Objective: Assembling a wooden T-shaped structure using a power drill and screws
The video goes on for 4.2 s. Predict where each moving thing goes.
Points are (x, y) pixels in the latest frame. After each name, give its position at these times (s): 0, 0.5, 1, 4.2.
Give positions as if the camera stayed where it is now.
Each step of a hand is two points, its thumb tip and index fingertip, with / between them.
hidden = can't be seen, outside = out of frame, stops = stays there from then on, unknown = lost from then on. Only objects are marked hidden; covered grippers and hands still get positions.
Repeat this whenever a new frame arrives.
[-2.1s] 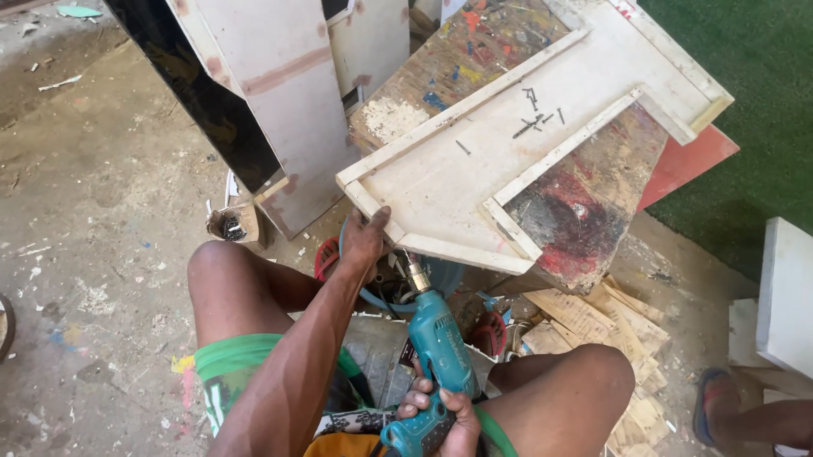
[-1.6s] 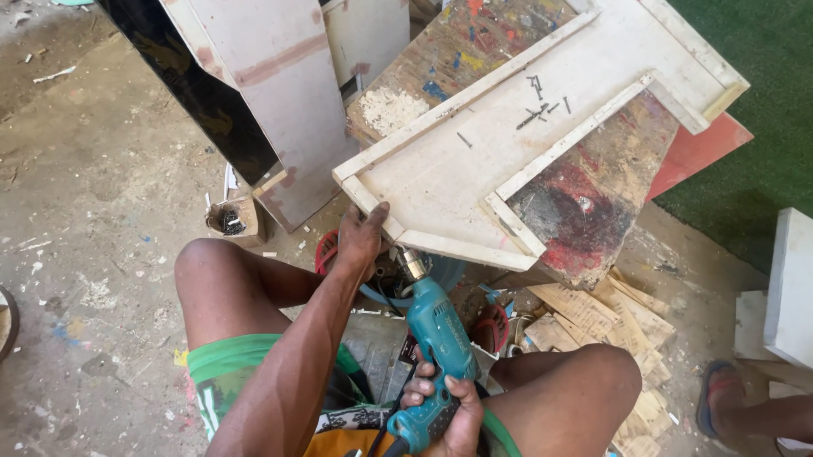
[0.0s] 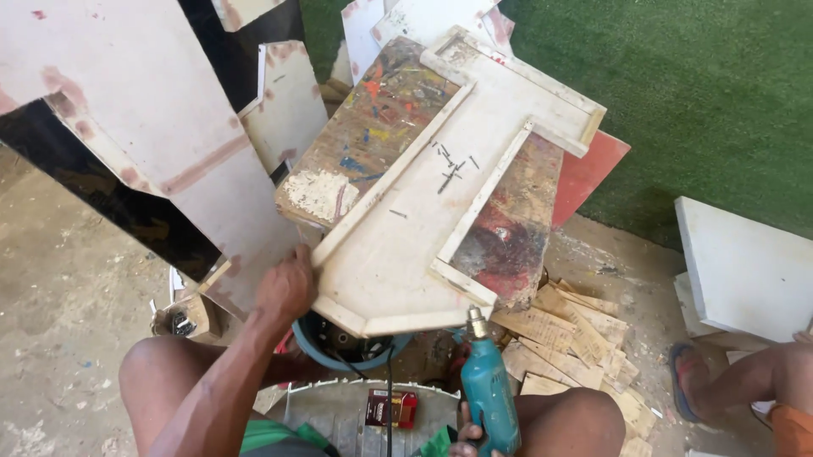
teal power drill: hidden hidden (526, 398) (507, 386)
white T-shaped wooden structure: (447, 180) (456, 223) (455, 223) (449, 183)
left hand: (318, 280)/(304, 261) (376, 348)/(344, 323) (415, 339)/(410, 345) (437, 255)/(442, 246)

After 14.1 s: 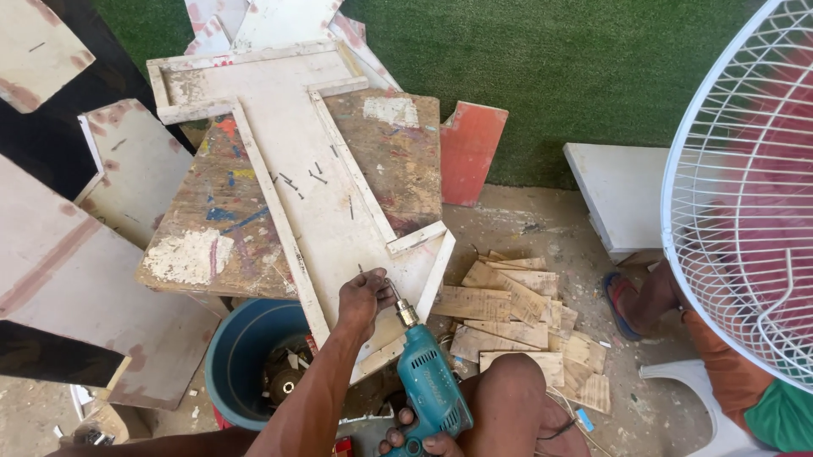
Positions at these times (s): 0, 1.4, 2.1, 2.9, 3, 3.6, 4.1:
teal power drill: hidden (437, 378) (446, 357) stops
small dark screw: (386, 282) (397, 281) (405, 266) (399, 265) (403, 266) (403, 263) (402, 259)
left hand: (380, 272)/(385, 275) (395, 272)/(401, 273) (402, 270)/(406, 267) (399, 270)/(399, 265) (401, 273)/(400, 267) (400, 270)/(401, 266) (334, 265)/(300, 242)

